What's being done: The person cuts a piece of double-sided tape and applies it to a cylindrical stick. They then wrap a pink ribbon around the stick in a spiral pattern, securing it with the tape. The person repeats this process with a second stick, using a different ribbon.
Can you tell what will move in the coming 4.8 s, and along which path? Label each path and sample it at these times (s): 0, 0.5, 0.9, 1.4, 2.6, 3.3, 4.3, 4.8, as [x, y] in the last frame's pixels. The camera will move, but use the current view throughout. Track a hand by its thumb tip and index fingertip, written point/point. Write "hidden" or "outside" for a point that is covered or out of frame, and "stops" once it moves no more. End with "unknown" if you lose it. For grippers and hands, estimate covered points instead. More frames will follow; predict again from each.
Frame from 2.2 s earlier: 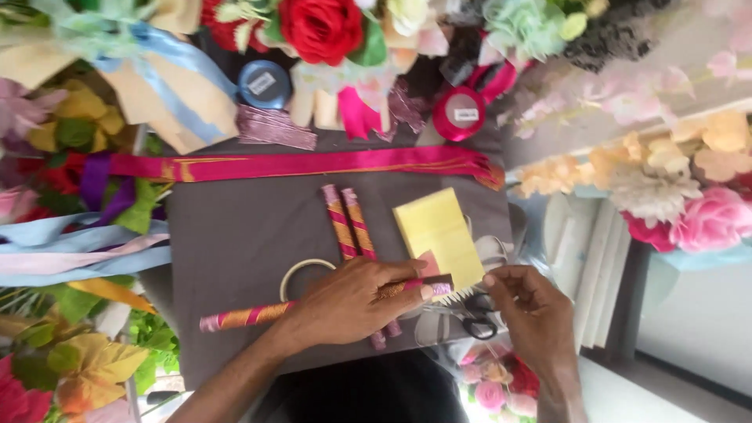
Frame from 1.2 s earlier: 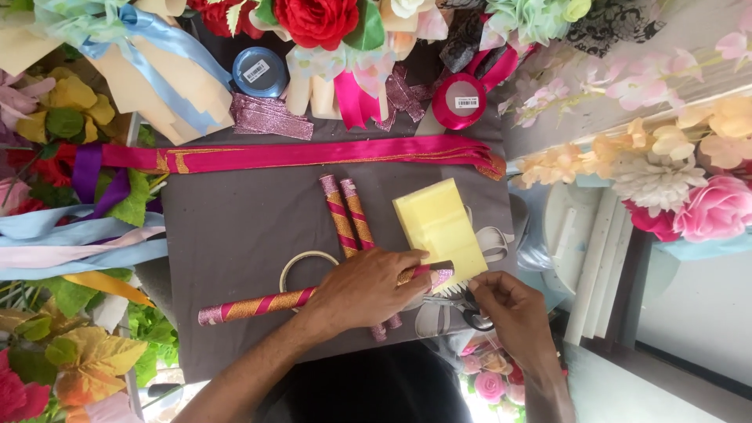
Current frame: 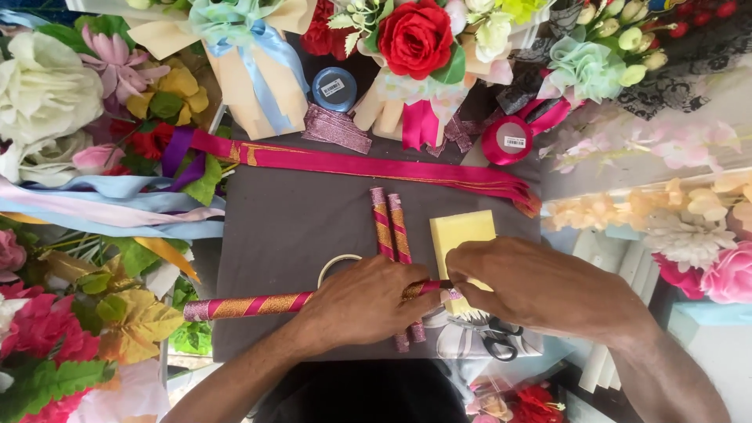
long pink and gold striped stick: [320, 301] [321, 301] [329, 310] [360, 308] [360, 308] [354, 312] stops
short pink glitter ribbon piece: [449, 291] [452, 293] [463, 290] [440, 243] [431, 228] [428, 228] [420, 230] [425, 224]
left hand: [435, 290]/[406, 308] [441, 299]/[423, 298] [443, 304]/[419, 299] [426, 244]/[408, 281] [406, 224]/[427, 272] [417, 228]/[399, 274] [403, 221]/[389, 277] [409, 226]/[412, 271]
right hand: [451, 287]/[477, 297] [451, 299]/[478, 305] [455, 270]/[455, 283] [439, 261]/[442, 270] [426, 237]/[419, 238] [423, 239]/[421, 239] [420, 242]/[411, 233] [419, 234]/[416, 240]

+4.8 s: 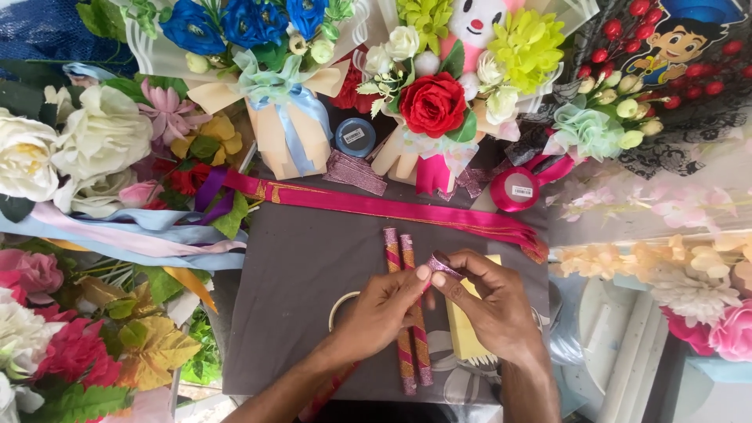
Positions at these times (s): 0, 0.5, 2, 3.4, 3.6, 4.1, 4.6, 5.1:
short pink glitter ribbon piece: [439, 267] [427, 262] [422, 260] [426, 261] [425, 261] [419, 264] [420, 269] [437, 277]
left hand: [425, 268]/[425, 312] [415, 253]/[402, 300] [412, 253]/[397, 299] [418, 262]/[408, 312] [418, 261]/[398, 308] [410, 256]/[392, 304] [407, 260]/[392, 310] [433, 286]/[435, 317]
right hand: [433, 276]/[430, 281] [435, 273]/[439, 282] [423, 267]/[424, 273] [427, 272]/[422, 261] [425, 272]/[421, 265] [427, 277]/[426, 280] [426, 279]/[430, 266] [437, 287]/[435, 273]

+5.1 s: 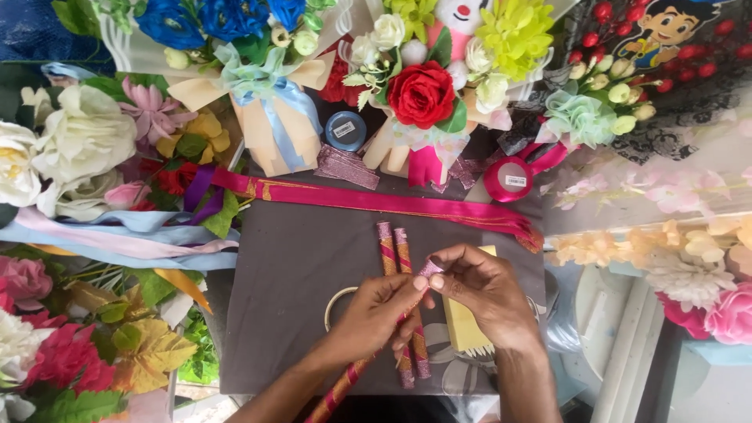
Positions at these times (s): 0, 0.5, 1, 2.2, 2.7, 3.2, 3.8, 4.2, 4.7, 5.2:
long pink and gold striped stick: [368, 352] [408, 364] [408, 371] [388, 360] [390, 359] [379, 360] [367, 367] [366, 365] [340, 347] [286, 306]
short pink glitter ribbon piece: [430, 270] [477, 294] [484, 302] [458, 285] [455, 284] [448, 288] [438, 293] [438, 295] [378, 251] [244, 219]
left hand: [426, 279]/[429, 310] [480, 296]/[459, 336] [484, 305]/[467, 341] [456, 297]/[443, 328] [452, 296]/[447, 327] [446, 291]/[440, 331] [441, 302]/[431, 333] [432, 295]/[430, 338] [374, 260]/[380, 293] [250, 225]/[271, 234]
right hand: [430, 281]/[428, 267] [509, 330]/[508, 344] [496, 353]/[490, 355] [467, 298]/[466, 306] [460, 296]/[461, 307] [457, 303]/[449, 285] [449, 298]/[439, 290] [444, 302]/[438, 297] [426, 303]/[420, 292] [304, 374]/[316, 370]

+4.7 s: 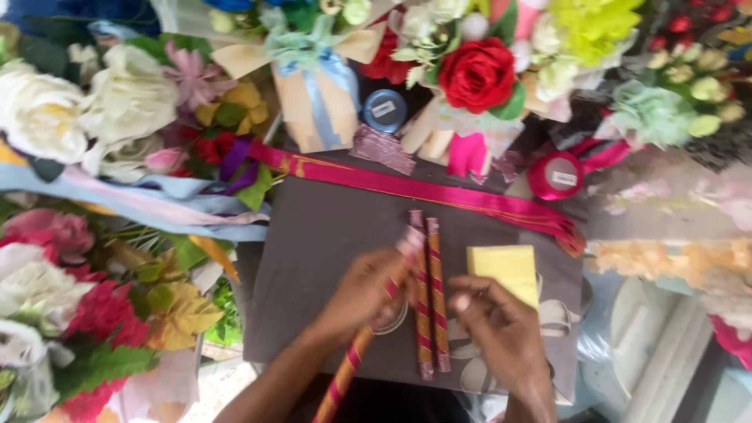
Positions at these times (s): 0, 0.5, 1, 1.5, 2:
long pink and gold striped stick: [365, 333] [314, 285] stops
short pink glitter ribbon piece: [412, 240] [278, 194] [280, 200] stops
left hand: [408, 248]/[411, 283] [285, 200]/[303, 211] [306, 225]/[291, 237] [305, 226]/[278, 199] [310, 229]/[273, 199]
right hand: [456, 298]/[451, 285] [326, 353]/[338, 351] [331, 347]/[340, 340] [332, 349]/[343, 342] [332, 360]/[347, 346]

